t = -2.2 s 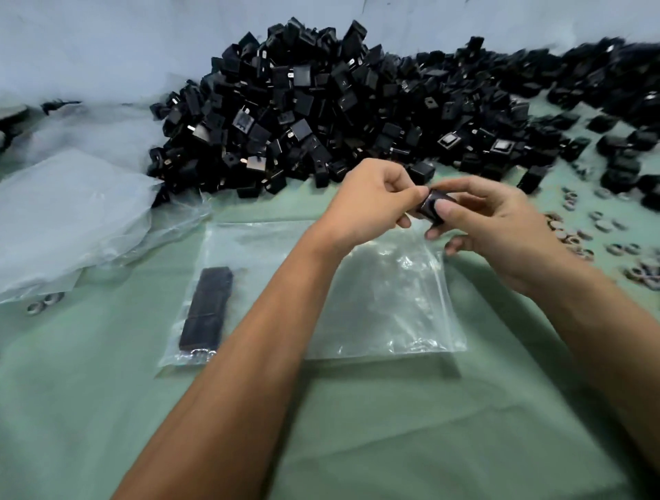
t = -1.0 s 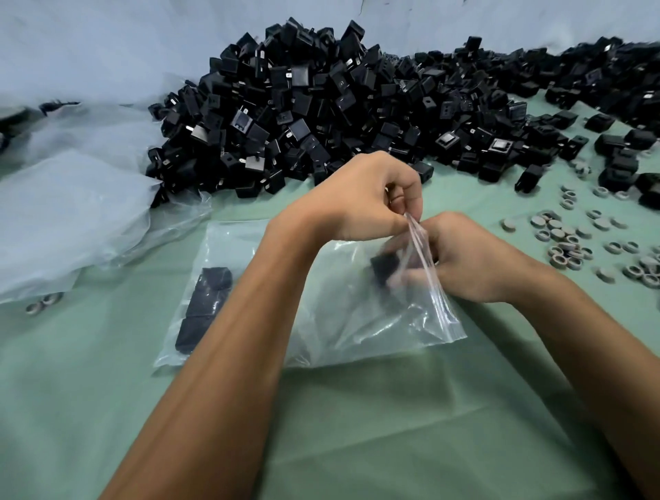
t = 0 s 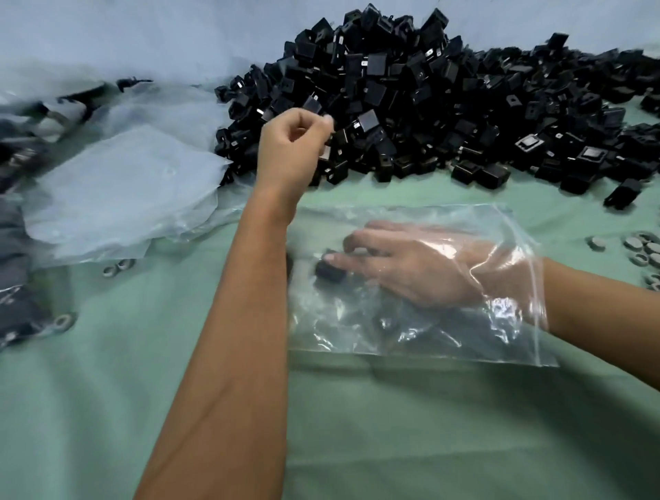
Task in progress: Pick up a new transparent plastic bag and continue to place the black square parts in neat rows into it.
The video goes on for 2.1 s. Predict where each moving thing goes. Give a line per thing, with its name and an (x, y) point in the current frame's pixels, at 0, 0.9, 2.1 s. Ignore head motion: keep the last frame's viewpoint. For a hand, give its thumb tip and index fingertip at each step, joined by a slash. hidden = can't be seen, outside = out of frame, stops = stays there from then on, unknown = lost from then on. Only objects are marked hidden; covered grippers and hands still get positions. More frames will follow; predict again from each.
black square part: (330, 270) (287, 238) (281, 243)
left hand: (326, 123)/(327, 138) (266, 159)/(262, 162) (286, 176)/(291, 174)
right hand: (353, 270)/(330, 255) (314, 269)/(286, 225) (499, 185)/(473, 192)

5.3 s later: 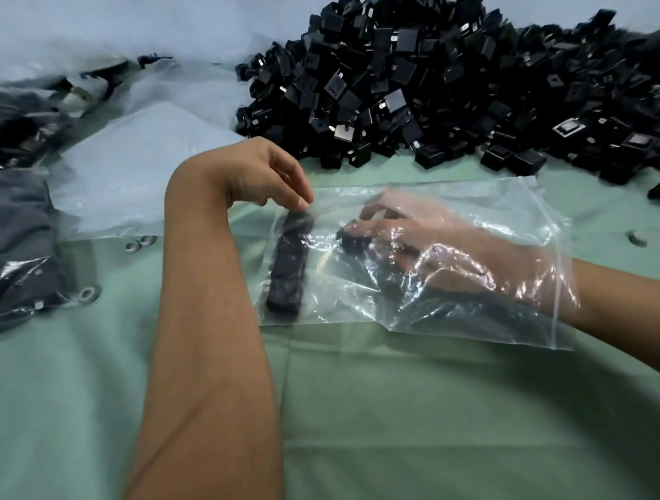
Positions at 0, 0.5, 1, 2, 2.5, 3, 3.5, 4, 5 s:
black square part: (353, 240) (344, 232) (334, 229) (316, 210) (307, 209) (300, 209) (292, 209) stops
left hand: (302, 211)/(307, 201) (297, 219)/(303, 212) (292, 218)/(294, 216) (296, 197)/(297, 198) (294, 197)/(296, 197) (295, 158)/(301, 162) (272, 157)/(271, 173) (301, 117)/(309, 143) (342, 143)/(339, 175)
right hand: (361, 253)/(361, 249) (357, 237)/(341, 222) (338, 231)/(321, 215) (338, 242)/(324, 210) (333, 240)/(321, 206) (334, 246)/(317, 210) (330, 257)/(309, 210) (336, 256)/(309, 225) (457, 251)/(436, 231)

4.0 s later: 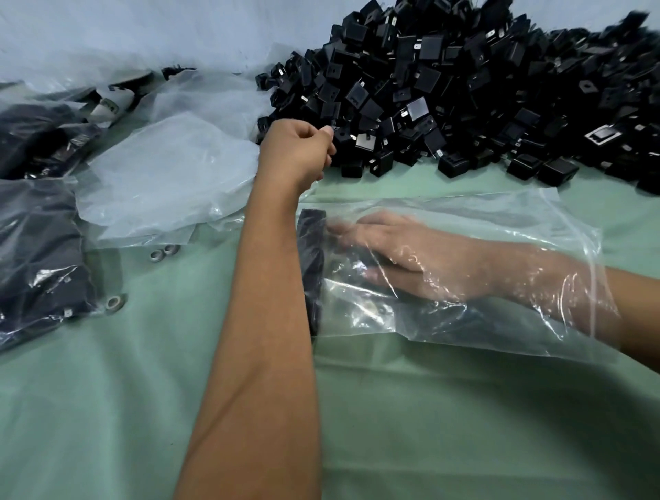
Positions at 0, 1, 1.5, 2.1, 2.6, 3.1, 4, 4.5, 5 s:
transparent zip bag: (443, 273) (443, 273) (443, 273) (419, 280) (427, 277) (433, 260) (437, 270) stops
black square part: (557, 172) (557, 172) (560, 181) (535, 244) (464, 293) (413, 289) (347, 315) (335, 315) (339, 318)
left hand: (325, 127)/(332, 153) (365, 152)/(361, 184) (500, 223)/(574, 232) (488, 237)/(502, 232) (515, 215)/(537, 207) (510, 168)/(515, 158) (344, 161)/(349, 177) (346, 165)/(350, 180) (352, 178)/(350, 191)
right hand: (360, 268)/(331, 236) (486, 264)/(463, 244) (532, 196)/(536, 175) (536, 265)/(528, 228) (465, 288)/(452, 271) (407, 299)/(402, 284) (349, 300)/(339, 296) (355, 311)/(341, 307) (486, 281)/(457, 279)

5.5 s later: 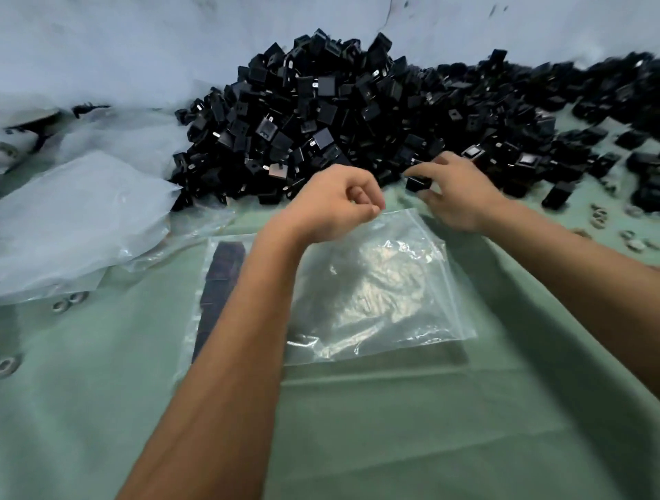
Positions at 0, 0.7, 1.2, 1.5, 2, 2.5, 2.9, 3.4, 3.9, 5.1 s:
transparent zip bag: (325, 289) (322, 300) (321, 293) (338, 278) (327, 278) (327, 278) (335, 280) (338, 289) (341, 292) (319, 298)
black square part: (418, 183) (431, 251) (338, 302) (293, 309) (261, 308) (251, 314) stops
black square part: (358, 186) (358, 186) (358, 186) (358, 186) (358, 186) (358, 186) (358, 186) (358, 186) hidden (370, 265)
left hand: (370, 212)/(379, 211) (405, 253)/(414, 242) (401, 236)/(405, 221) (359, 197)/(365, 185) (219, 190)/(225, 191) (232, 212)/(240, 212) (252, 232)/(250, 235) (243, 237)/(248, 235) (237, 212)/(242, 213) (398, 241)/(408, 228)
right hand: (419, 194)/(408, 178) (420, 250)/(420, 243) (348, 306)/(338, 293) (297, 287)/(295, 293) (245, 300)/(258, 301) (230, 307)/(248, 306) (283, 290)/(281, 292) (423, 200)/(422, 208) (306, 201)/(288, 178) (366, 264)/(364, 261)

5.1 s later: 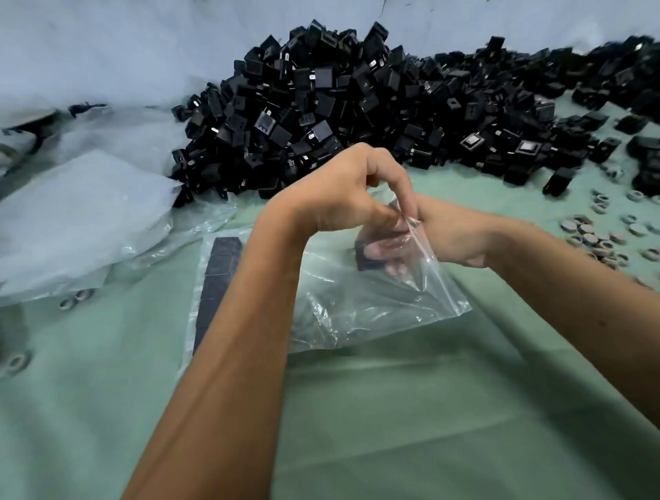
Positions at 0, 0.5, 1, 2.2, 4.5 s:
transparent zip bag: (322, 289) (326, 270) (318, 268) (318, 268) (323, 288)
black square part: (371, 256) (289, 264) (259, 273) (244, 279) (245, 284)
left hand: (399, 230)/(408, 216) (375, 186)/(380, 167) (147, 136)/(156, 141) (179, 157)/(180, 160) (386, 231)/(408, 236)
right hand: (368, 254)/(365, 252) (288, 264)/(293, 268) (249, 266)/(254, 272) (243, 273)/(242, 273) (386, 181)/(376, 171)

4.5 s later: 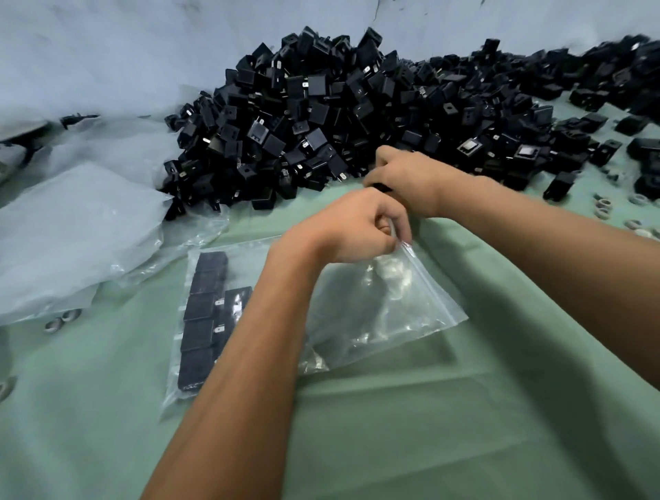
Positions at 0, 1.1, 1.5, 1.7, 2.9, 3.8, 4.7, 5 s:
transparent zip bag: (318, 304) (316, 287) (316, 287) (316, 287) (326, 284) (327, 300) stops
black square part: (381, 187) (322, 275) (291, 272) (290, 272) (235, 279) stops
left hand: (382, 242)/(404, 247) (285, 183)/(288, 178) (217, 219)/(228, 217) (257, 215)/(261, 220) (262, 227)/(260, 235) (203, 248)/(223, 240) (212, 253)/(223, 247) (210, 251)/(222, 251)
right hand: (381, 189)/(371, 178) (334, 272)/(311, 263) (310, 270)/(279, 254) (297, 271)/(277, 261) (264, 274)/(238, 263) (282, 330)/(258, 350) (268, 303)/(265, 325) (273, 291)/(261, 308)

